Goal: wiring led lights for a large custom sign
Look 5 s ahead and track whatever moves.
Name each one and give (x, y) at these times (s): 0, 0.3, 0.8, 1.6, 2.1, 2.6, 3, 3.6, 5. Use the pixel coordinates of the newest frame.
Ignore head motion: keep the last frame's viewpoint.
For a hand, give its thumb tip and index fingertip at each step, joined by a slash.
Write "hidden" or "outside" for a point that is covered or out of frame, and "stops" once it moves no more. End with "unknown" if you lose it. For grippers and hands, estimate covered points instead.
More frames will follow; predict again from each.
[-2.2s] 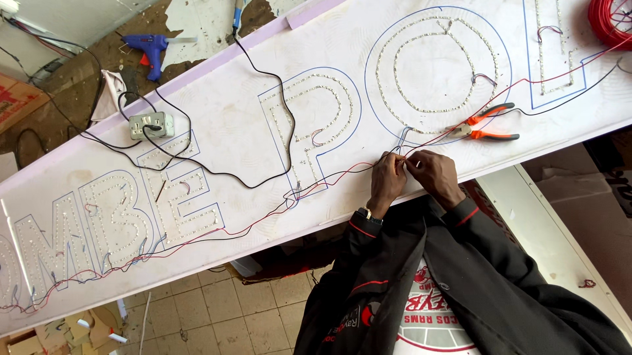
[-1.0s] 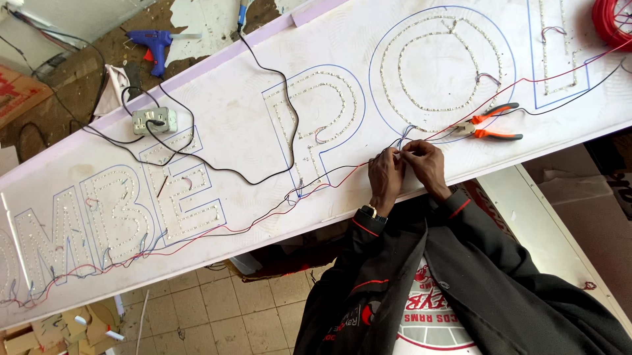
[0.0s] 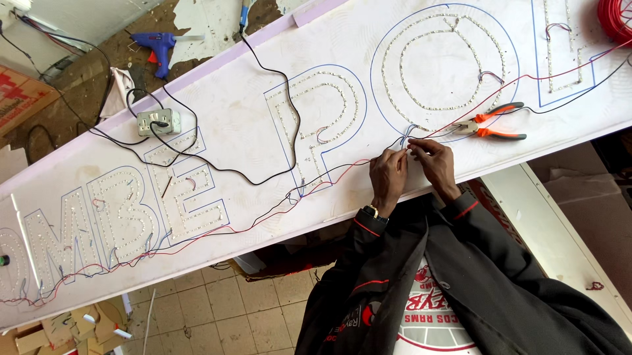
red wire coil: (617, 18) (617, 18) (617, 18) (617, 18) (617, 18) (617, 18) (617, 18) (626, 28) outside
red and black wire strands: (407, 149) (408, 150) (404, 150) (400, 156) (461, 131) (573, 86) (575, 97) (588, 80) outside
left hand: (405, 155)/(407, 150) (405, 155)/(406, 152) (403, 156)/(397, 151) (399, 160)/(399, 158) (439, 160)/(423, 155) outside outside outside outside
right hand: (411, 147)/(408, 140) (415, 151)/(416, 147) (407, 152)/(407, 142) (402, 155)/(403, 161) (538, 106)/(534, 107) outside outside outside outside

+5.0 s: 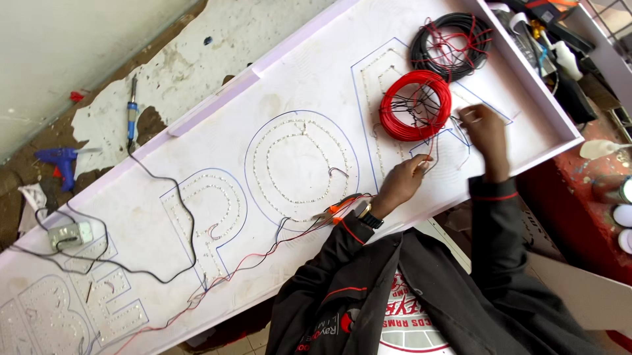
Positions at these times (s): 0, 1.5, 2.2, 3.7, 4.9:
red wire coil: (416, 106) (342, 64) (390, 50) stops
black wire coil: (450, 46) (450, 46) (453, 42) (374, 40) (355, 32)
red and black wire strands: (431, 161) (450, 130) (466, 118) (456, 117) (421, 180)
left hand: (426, 166)/(433, 160) (359, 82)/(358, 70) (459, 68)/(454, 59) (447, 103)/(439, 100) (359, 43)/(357, 34)
right hand: (456, 114)/(462, 112) (447, 130)/(450, 131) (477, 108)/(470, 112) (471, 121)/(457, 128) (397, 82)/(412, 60)

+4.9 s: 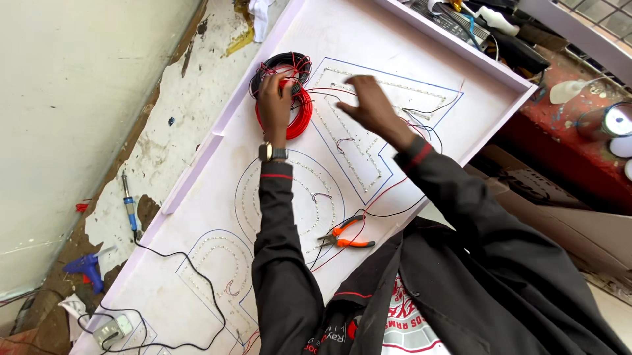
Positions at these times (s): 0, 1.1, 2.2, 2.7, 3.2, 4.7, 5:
red wire coil: (286, 111) (286, 111) (257, 131) stops
black wire coil: (282, 77) (217, 134) (209, 141) stops
red and black wire strands: (395, 187) (431, 42) (427, 33) (427, 84) (456, 141) (441, 144) (440, 141)
left hand: (293, 82)/(287, 76) (224, 141)/(214, 136) (256, 168)/(266, 144) (462, 151)/(439, 140) (461, 152)/(459, 154) (442, 149)/(442, 140) (436, 149)/(436, 142)
right hand: (339, 106)/(344, 82) (429, 41)/(426, 53) (425, 30)/(425, 40) (397, 9)/(400, 17) (436, 109)/(459, 96) (348, 236)/(344, 219) (351, 223)/(345, 212)

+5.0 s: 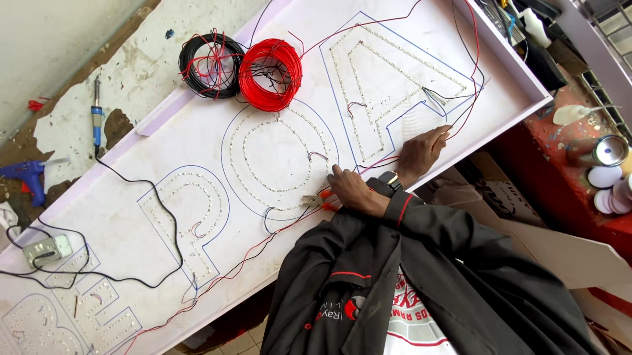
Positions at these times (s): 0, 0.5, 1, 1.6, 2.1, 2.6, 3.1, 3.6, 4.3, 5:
orange-handled pliers: (322, 200) (323, 200) (356, 163) (490, 122) (484, 114) (475, 101) (465, 86) (471, 95) (471, 96) (475, 101)
red and black wire strands: (451, 130) (455, 135) (456, 140) (473, 111) (467, 113) (466, 99) (459, 88) (459, 109) (460, 91) (457, 103)
left hand: (446, 137)/(446, 131) (451, 145)/(450, 142) (453, 141)/(451, 141) (472, 115)/(473, 120) (463, 117)/(463, 127) (468, 102)/(475, 107) (460, 93)/(469, 103) (455, 118)/(447, 94) (436, 82)/(446, 67) (464, 119)/(454, 100)
right hand: (338, 193)/(335, 181) (340, 192)/(332, 178) (356, 188)/(352, 160) (484, 143)/(478, 133) (474, 129)/(499, 127) (467, 101)/(487, 103) (458, 90)/(473, 101) (471, 103)/(482, 107) (470, 98)/(479, 108) (468, 112)/(484, 112)

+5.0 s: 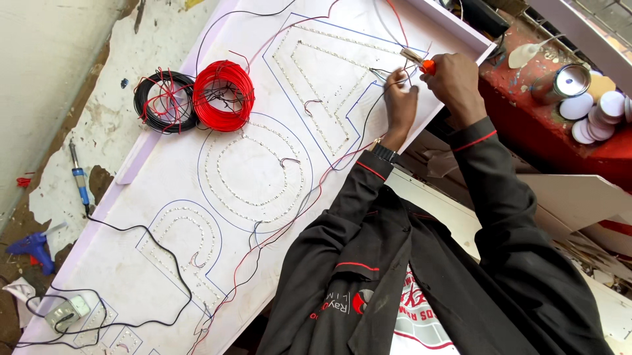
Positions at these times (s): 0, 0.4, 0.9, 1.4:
orange-handled pliers: (425, 65) (439, 79) (429, 89) (423, 84)
left hand: (415, 86)/(401, 69) (397, 69)/(406, 83) (402, 78)/(410, 85) (409, 82)/(411, 88)
right hand: (421, 77)/(436, 73) (449, 96)/(457, 88) (433, 100)/(442, 94) (430, 97)/(439, 89)

